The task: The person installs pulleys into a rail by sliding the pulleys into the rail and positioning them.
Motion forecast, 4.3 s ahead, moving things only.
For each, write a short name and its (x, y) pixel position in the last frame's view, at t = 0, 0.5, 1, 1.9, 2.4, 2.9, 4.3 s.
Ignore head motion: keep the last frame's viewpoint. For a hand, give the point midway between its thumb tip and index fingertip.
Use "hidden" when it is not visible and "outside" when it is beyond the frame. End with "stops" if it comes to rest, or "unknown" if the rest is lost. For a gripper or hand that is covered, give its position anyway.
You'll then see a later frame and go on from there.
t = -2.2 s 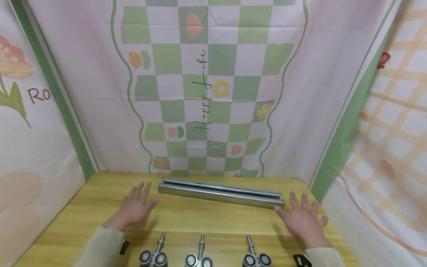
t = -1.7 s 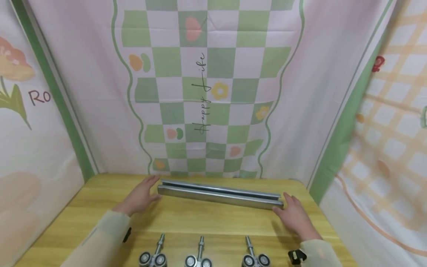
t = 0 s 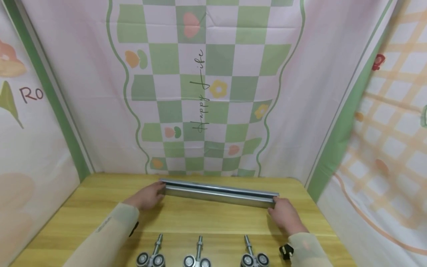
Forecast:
silver metal channel rail: (218, 194) (217, 193) (217, 195) (217, 196) (215, 196) (210, 196) (204, 199)
left hand: (173, 190) (172, 193) (170, 189) (172, 188) (165, 190) (166, 191) (159, 196)
right hand: (281, 203) (281, 204) (282, 202) (281, 202) (279, 202) (275, 200) (271, 200)

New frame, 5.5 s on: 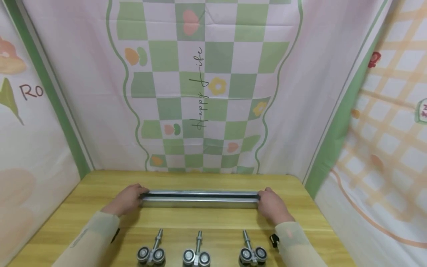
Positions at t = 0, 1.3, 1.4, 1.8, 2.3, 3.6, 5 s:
right hand: (268, 200) (266, 202) (266, 202) (266, 202) (268, 199) (254, 224) (251, 235)

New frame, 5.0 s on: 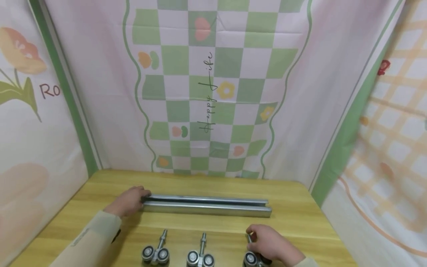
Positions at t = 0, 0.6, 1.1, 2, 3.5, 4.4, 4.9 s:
metal roller pulley with bolt: (255, 256) (255, 256) (256, 256) (257, 255) (257, 248) (253, 245) (252, 246)
right hand: (256, 240) (256, 241) (257, 241) (260, 237) (260, 228) (261, 230) (261, 235)

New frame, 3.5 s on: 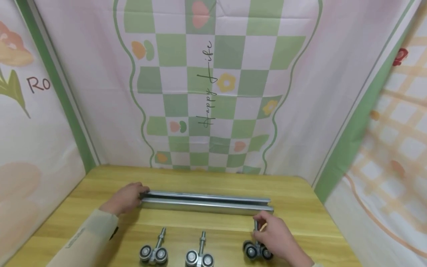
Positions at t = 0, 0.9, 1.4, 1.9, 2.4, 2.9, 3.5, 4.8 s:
metal roller pulley with bolt: (258, 246) (254, 244) (252, 244) (251, 245) (252, 244) (259, 240) (267, 235) (287, 220)
right hand: (262, 227) (262, 229) (262, 234) (262, 234) (263, 236) (270, 231) (279, 225) (300, 210)

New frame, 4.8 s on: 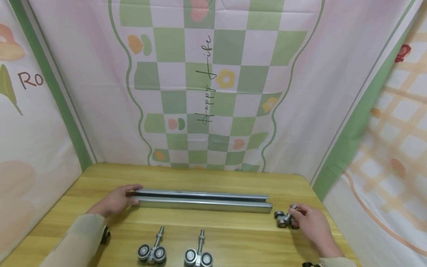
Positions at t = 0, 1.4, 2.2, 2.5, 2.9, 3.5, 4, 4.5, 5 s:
metal roller pulley with bolt: (286, 218) (282, 206) (274, 203) (273, 203) (270, 202) (262, 200) (247, 199) (232, 198) (226, 197)
right hand: (299, 208) (296, 196) (284, 195) (284, 192) (281, 193) (273, 193) (257, 193) (242, 193) (236, 190)

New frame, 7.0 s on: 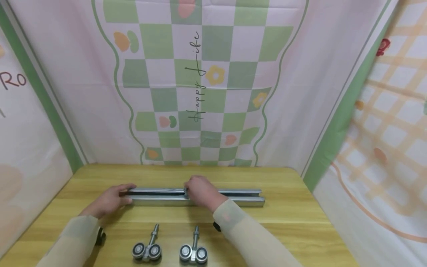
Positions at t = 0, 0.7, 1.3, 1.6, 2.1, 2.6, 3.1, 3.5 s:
metal roller pulley with bolt: (186, 194) (174, 193) (166, 193) (161, 193) (155, 193) (148, 193) (141, 193) hidden
right hand: (197, 191) (184, 192) (175, 190) (170, 191) (163, 191) (155, 189) (150, 190) (145, 190)

